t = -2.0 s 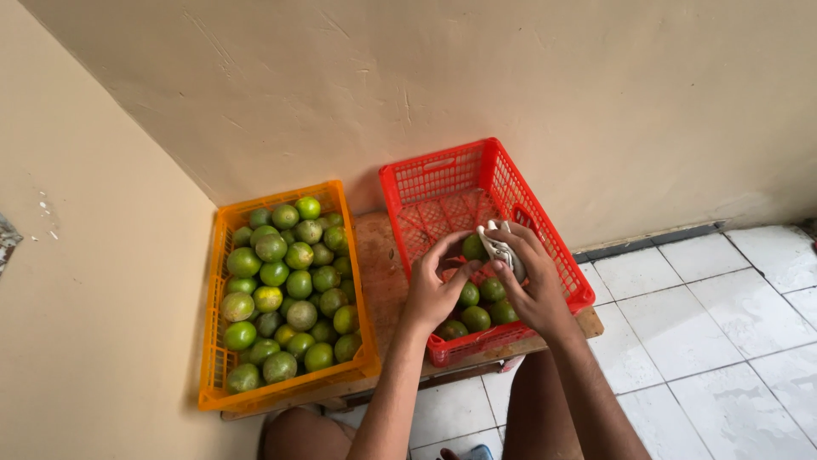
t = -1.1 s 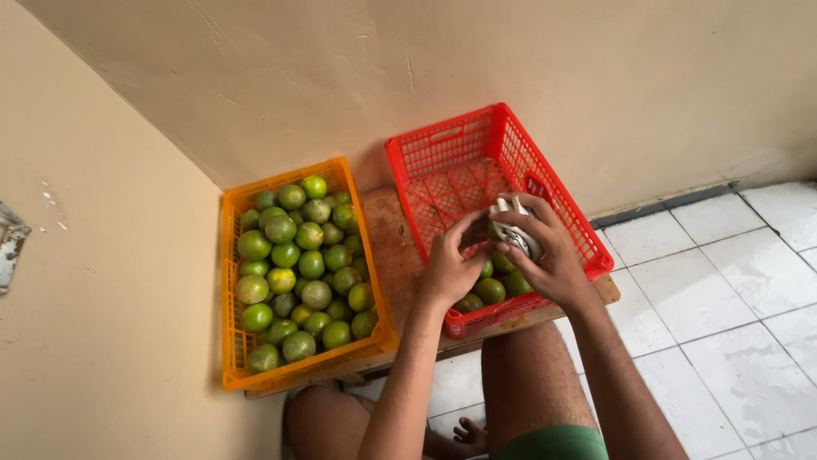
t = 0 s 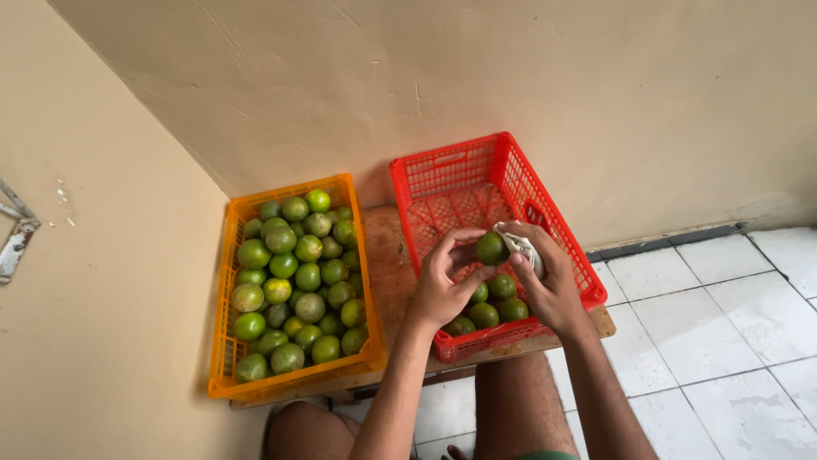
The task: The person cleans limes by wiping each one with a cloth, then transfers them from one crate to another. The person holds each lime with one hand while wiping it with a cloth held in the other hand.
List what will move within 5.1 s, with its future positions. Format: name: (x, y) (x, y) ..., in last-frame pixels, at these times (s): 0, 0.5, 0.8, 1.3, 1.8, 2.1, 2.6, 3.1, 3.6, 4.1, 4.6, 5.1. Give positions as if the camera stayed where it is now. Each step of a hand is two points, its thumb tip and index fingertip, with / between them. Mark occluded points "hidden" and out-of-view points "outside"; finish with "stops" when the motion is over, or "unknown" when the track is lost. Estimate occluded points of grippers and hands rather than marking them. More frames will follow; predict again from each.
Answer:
white cloth: (521, 249) (520, 253) (516, 253) (517, 251) (518, 246) (515, 248) (510, 247) (521, 243) (518, 250) (521, 247) (518, 247) (528, 233)
green lime: (492, 248) (498, 254) (495, 254) (494, 252) (496, 252) (494, 257) (490, 250) (500, 254) (496, 256) (505, 264) (500, 254) (496, 249)
left hand: (499, 270)/(487, 235) (505, 276)/(496, 242) (504, 274)/(488, 240) (495, 264)/(487, 245) (504, 267)/(492, 245) (501, 276)/(496, 245) (495, 270)/(486, 241) (503, 272)/(494, 243) (500, 279)/(491, 244) (506, 285)/(498, 255) (505, 273)/(494, 243) (504, 271)/(488, 231)
right hand: (513, 254)/(499, 230) (508, 266)/(502, 228) (508, 264)/(501, 230) (508, 265)/(498, 231) (514, 250)/(496, 228) (507, 252)/(494, 229) (503, 257)/(487, 229) (517, 247)/(497, 227) (504, 257)/(493, 230) (502, 262)/(490, 239) (511, 267)/(488, 235) (544, 233)/(532, 199)

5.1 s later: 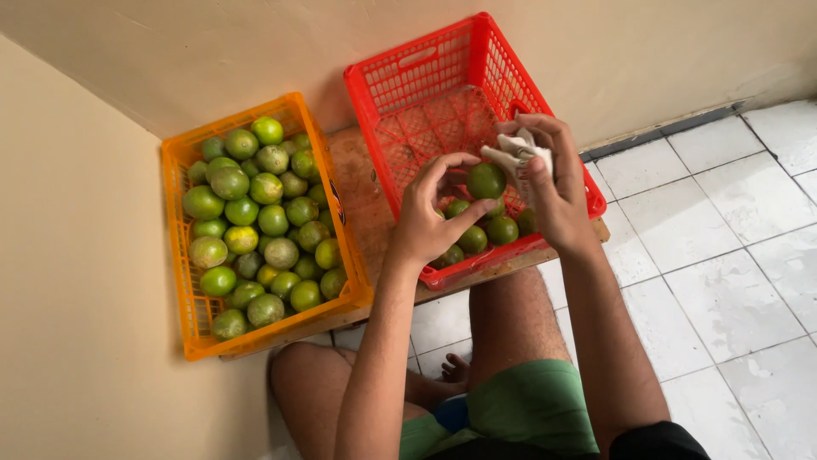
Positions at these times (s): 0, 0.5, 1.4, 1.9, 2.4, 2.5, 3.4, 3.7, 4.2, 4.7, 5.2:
white cloth: (521, 157) (506, 179) (485, 201) (508, 173) (499, 172) (496, 189) (532, 198) (524, 203) (526, 212) (516, 224) (538, 152)
green lime: (485, 180) (483, 185) (477, 178) (474, 175) (473, 178) (475, 180) (488, 197) (488, 204) (488, 214) (481, 205) (508, 173)
left hand: (496, 204)/(475, 160) (497, 206)/(488, 167) (479, 208)/(469, 171) (486, 199)/(465, 159) (482, 195)/(472, 157) (484, 205)/(477, 170) (504, 216)/(470, 186) (499, 219)/(481, 177) (474, 226)/(485, 214) (468, 216)/(494, 208) (500, 191)/(503, 163)
right hand: (540, 155)/(524, 116) (485, 192)/(484, 145) (462, 215)/(468, 191) (491, 180)/(505, 161) (498, 183)/(480, 157) (494, 208)/(477, 183) (536, 212)/(532, 169) (539, 205)/(521, 173) (507, 230)/(499, 198) (494, 260)/(486, 228) (528, 158)/(528, 130)

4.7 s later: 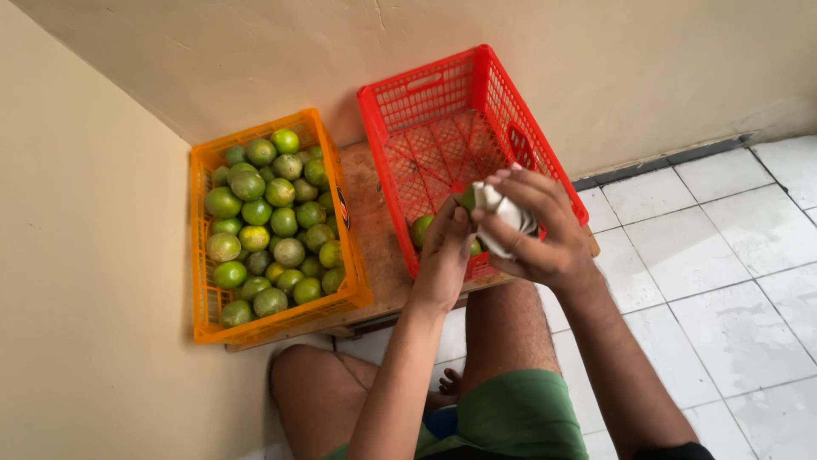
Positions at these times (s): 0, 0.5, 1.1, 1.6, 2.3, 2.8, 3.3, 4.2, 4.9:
white cloth: (502, 217) (529, 157) (538, 158) (531, 158) (530, 158) (522, 155) (520, 156) (516, 160) (517, 165)
green lime: (471, 201) (504, 178) (511, 204) (510, 208) (496, 200) stops
yellow-green lime: (331, 253) (331, 253) (331, 253) (331, 253) (331, 253) (331, 253) (331, 253) (331, 253) (466, 191)
left hand: (461, 212)/(485, 207) (497, 196)/(500, 170) (509, 216)/(508, 196) (507, 224)/(509, 198) (491, 193)/(491, 180) (285, 254)/(266, 215) (285, 259)/(271, 231) (312, 265)/(328, 215) (475, 210)/(465, 177)
right hand: (481, 250)/(475, 221) (520, 162)/(520, 136) (531, 160)/(527, 136) (522, 158)/(522, 139) (523, 159)/(520, 139) (514, 157)/(515, 137) (513, 157)/(512, 139) (503, 158)/(507, 140) (511, 169)/(513, 147)

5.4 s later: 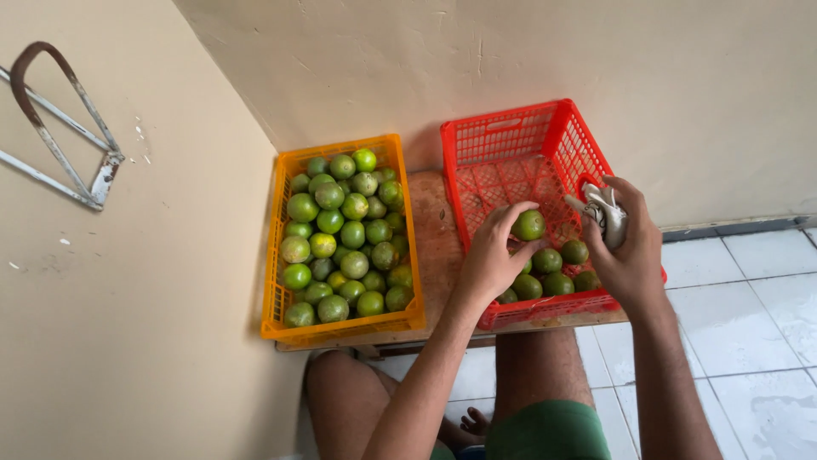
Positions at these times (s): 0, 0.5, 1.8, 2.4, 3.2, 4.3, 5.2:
white cloth: (605, 216) (555, 231) (562, 222) (559, 225) (558, 233) (565, 231) (565, 229)
right hand: (590, 224)/(608, 180) (535, 243)/(536, 201) (542, 239)/(539, 205) (539, 240)/(536, 208) (537, 257)/(535, 217) (548, 238)/(538, 206) (555, 240)/(548, 205)

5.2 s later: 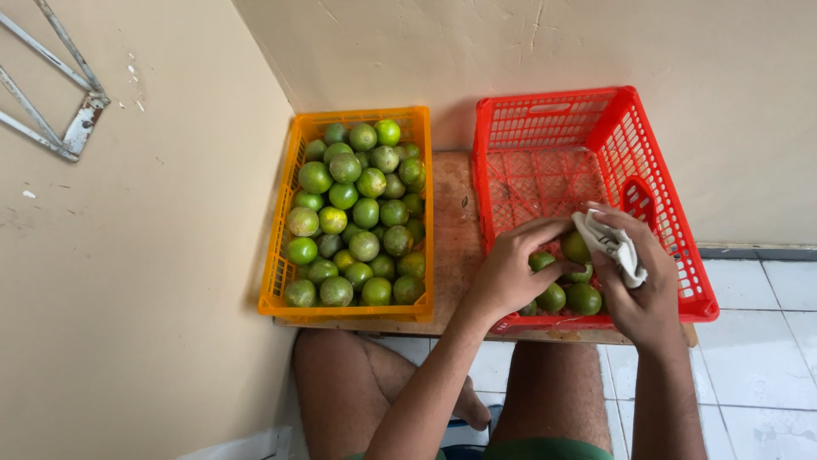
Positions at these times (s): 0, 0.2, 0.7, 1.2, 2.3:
yellow-green lime: (577, 245) (571, 232) (571, 229) (571, 239) (575, 246)
left hand: (568, 268)/(574, 222) (565, 259)/(574, 204) (569, 254)/(571, 211) (564, 261)/(572, 224) (577, 269)/(579, 226)
right hand: (597, 257)/(597, 217) (598, 266)/(592, 237) (596, 245)/(592, 224) (579, 251)/(577, 226) (590, 256)/(587, 234)

